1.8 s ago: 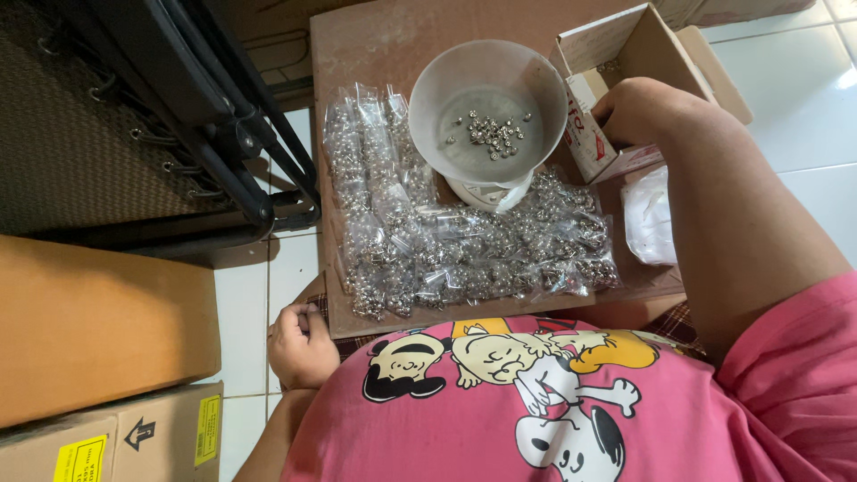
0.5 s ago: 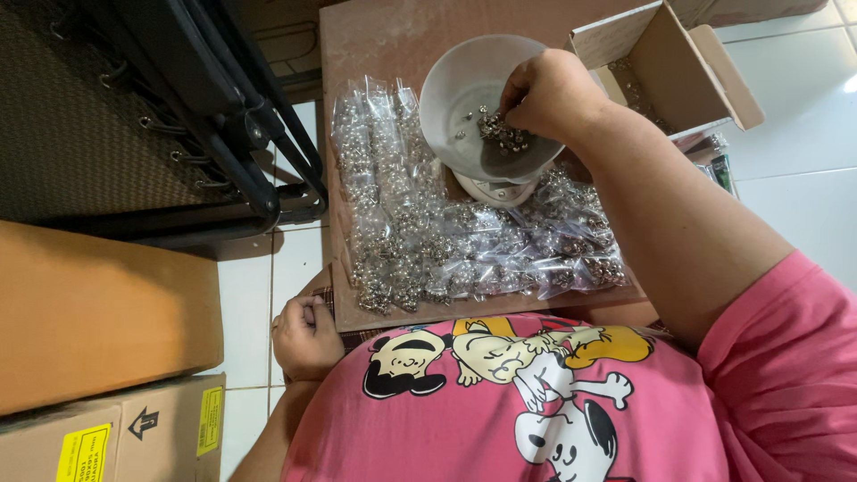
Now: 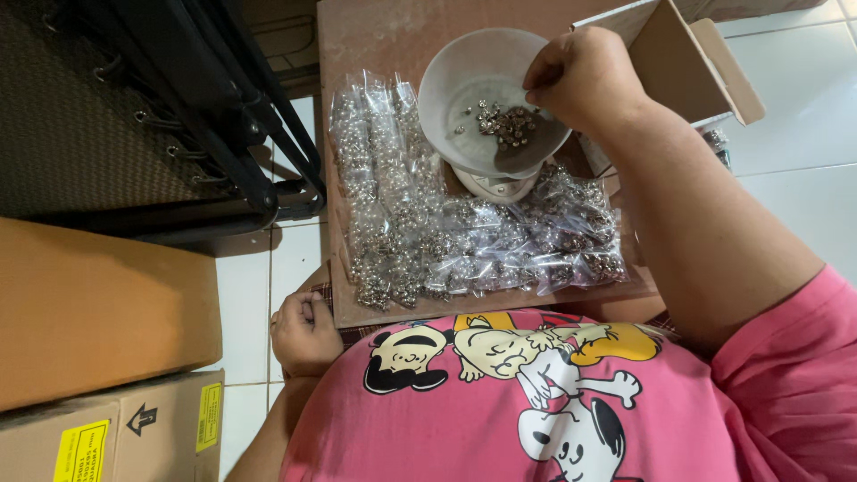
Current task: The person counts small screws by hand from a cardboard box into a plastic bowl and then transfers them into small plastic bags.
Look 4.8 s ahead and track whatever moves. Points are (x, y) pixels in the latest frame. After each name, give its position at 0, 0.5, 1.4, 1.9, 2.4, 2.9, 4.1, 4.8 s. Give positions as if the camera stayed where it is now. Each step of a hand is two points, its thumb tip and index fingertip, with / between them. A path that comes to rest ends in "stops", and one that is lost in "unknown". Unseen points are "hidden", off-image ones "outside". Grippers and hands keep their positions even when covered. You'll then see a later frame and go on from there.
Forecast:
right hand: (535, 99)/(528, 90) (520, 108)/(511, 102) (632, 49)/(625, 46) (624, 65)/(620, 57) (527, 101)/(511, 91) (630, 86)/(636, 74) (652, 224)/(669, 215) (661, 220)/(660, 207)

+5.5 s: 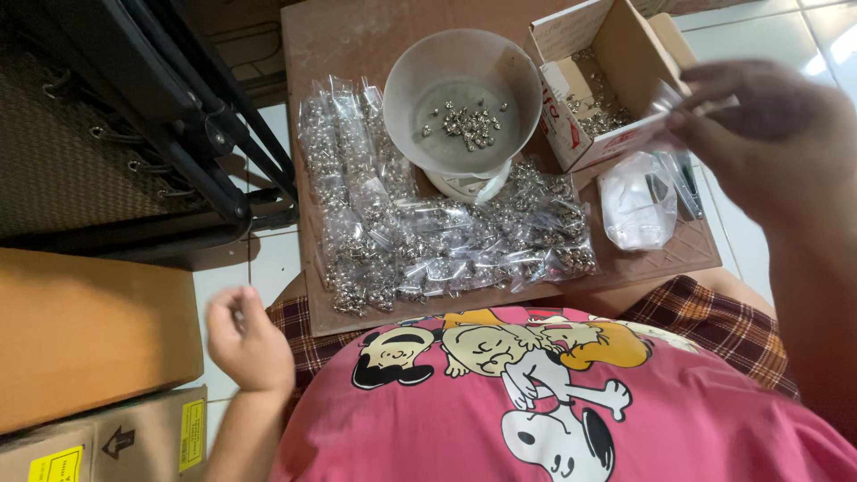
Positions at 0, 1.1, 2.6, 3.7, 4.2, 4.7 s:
small clear plastic bag: (666, 104) (452, 105) (448, 118) (424, 101) stops
left hand: (245, 293)/(248, 294) (445, 107)/(443, 111) (465, 147)/(452, 109) (442, 115)/(430, 94) stops
right hand: (667, 119)/(685, 85) (454, 98)/(462, 84) (468, 124)/(461, 130) (462, 159)/(453, 128) (466, 139)/(464, 133) (474, 137)/(469, 127)

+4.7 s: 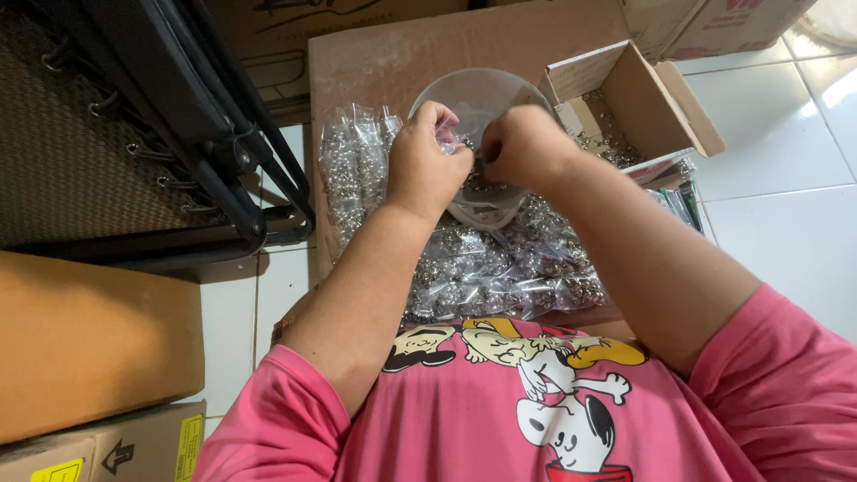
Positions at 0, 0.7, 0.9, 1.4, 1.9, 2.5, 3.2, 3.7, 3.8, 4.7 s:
small clear plastic bag: (451, 134) (460, 135) (463, 137) (430, 130) (433, 137) (453, 143) (460, 137) (462, 144) (462, 145) (453, 139)
left hand: (459, 149)/(453, 128) (475, 159)/(469, 134) (481, 159)/(473, 131) (447, 144)/(438, 118) (447, 150)/(438, 116) (464, 159)/(458, 121) (473, 156)/(467, 119) (485, 157)/(472, 126) (481, 154)/(473, 117) (460, 157)/(449, 135)
right hand: (491, 170)/(487, 161) (475, 123)/(471, 118) (464, 128)/(471, 120) (468, 134)/(451, 126) (500, 171)/(486, 178) (500, 110)/(487, 104) (490, 118)/(480, 115) (466, 141)/(466, 112) (461, 138)/(464, 102) (488, 180)/(482, 176)

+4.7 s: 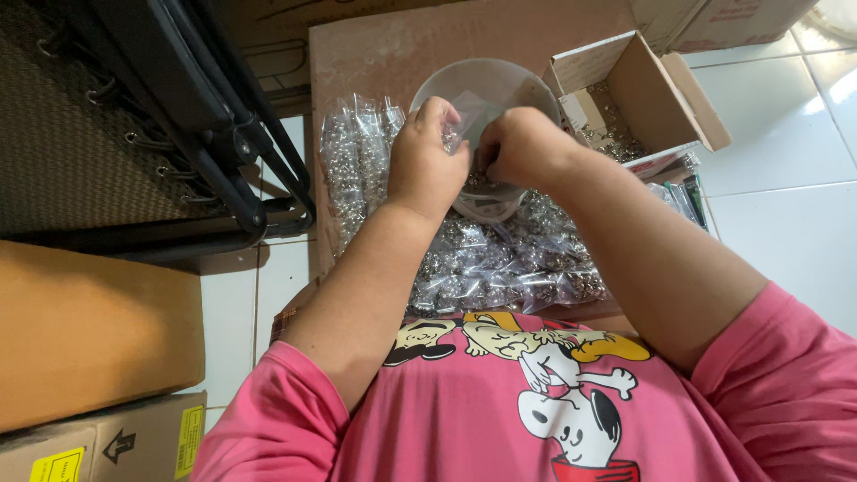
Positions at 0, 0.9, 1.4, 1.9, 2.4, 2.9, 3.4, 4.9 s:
small clear plastic bag: (455, 130) (464, 134) (437, 116) (445, 126) (454, 128) (463, 134) stops
bunch of small silver screws: (503, 168) (503, 168) (503, 168) (503, 168) (503, 168) (503, 168) (503, 168) (460, 141)
left hand: (463, 148)/(452, 126) (476, 149)/(463, 128) (452, 128)/(436, 111) (461, 144)/(447, 122) (466, 152)/(452, 129) (478, 156)/(463, 136) (481, 155)/(467, 135) (468, 155)/(460, 132)
right hand: (491, 172)/(484, 168) (479, 114)/(474, 101) (461, 147)/(459, 141) (509, 171)/(498, 166) (500, 164)/(495, 157) (501, 101)/(482, 99) (488, 105)/(477, 105) (508, 98)/(502, 92)

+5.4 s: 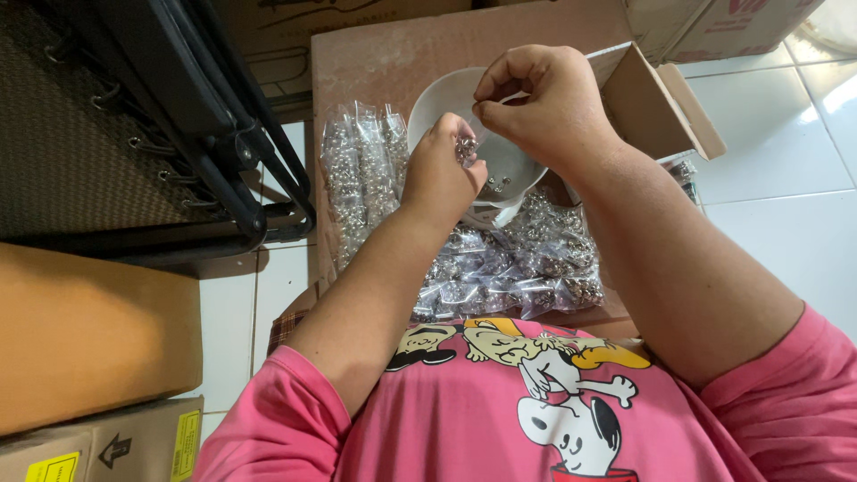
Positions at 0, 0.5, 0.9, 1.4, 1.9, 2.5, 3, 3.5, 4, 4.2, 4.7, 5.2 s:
small clear plastic bag: (465, 147) (440, 130) (437, 131) (445, 135) (449, 137) (461, 142) (467, 142) (449, 141) (452, 143) (448, 140) (464, 148) (467, 151)
bunch of small silver screws: (465, 150) (438, 134) (435, 135) (443, 139) (448, 139) (458, 145) (465, 145) (448, 144) (451, 145) (446, 143) (462, 150) (466, 153)
left hand: (477, 163)/(468, 141) (451, 145)/(438, 124) (448, 144)/(433, 125) (455, 151)/(439, 128) (455, 155)/(443, 130) (469, 159)/(458, 132) (472, 159)/(462, 135) (454, 153)/(443, 130) (458, 156)/(445, 132) (454, 158)/(441, 134) (473, 162)/(461, 138) (471, 160)/(463, 140)
right hand: (486, 109)/(480, 102) (467, 158)/(466, 152) (464, 187)/(469, 183) (497, 184)/(496, 175) (496, 170)/(496, 162) (500, 129)/(481, 124) (486, 121)/(472, 117) (496, 146)/(489, 149) (493, 184)/(485, 182) (492, 181)/(491, 174) (501, 119)/(488, 114) (496, 127)/(480, 129)

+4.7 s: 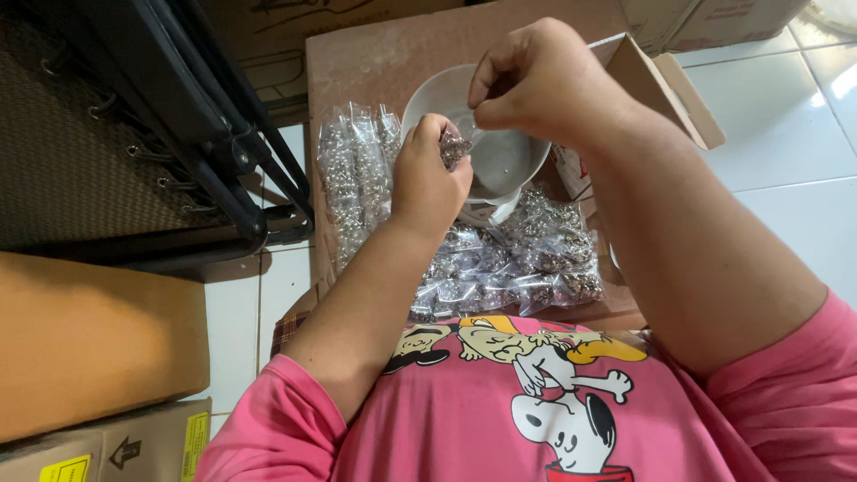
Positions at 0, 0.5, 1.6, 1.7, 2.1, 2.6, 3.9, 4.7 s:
small clear plastic bag: (455, 146) (458, 149) (484, 201) (482, 210) (468, 251) (463, 258) hidden hidden
bunch of small silver screws: (454, 149) (457, 151) (482, 201) (481, 210) (465, 255) (464, 265) hidden hidden
left hand: (465, 160)/(452, 136) (463, 158)/(453, 138) (501, 210)/(508, 186) (500, 226)/(504, 198) (474, 269)/(466, 260) (450, 267)/(444, 247) (305, 323)/(308, 346) (303, 316)/(305, 349)
right hand: (488, 116)/(474, 112) (484, 124)/(467, 127) (495, 210)/(501, 192) (494, 214)/(494, 204) (483, 258)/(462, 226) (473, 283)/(457, 231) (576, 131)/(568, 98) (468, 249)/(468, 223)

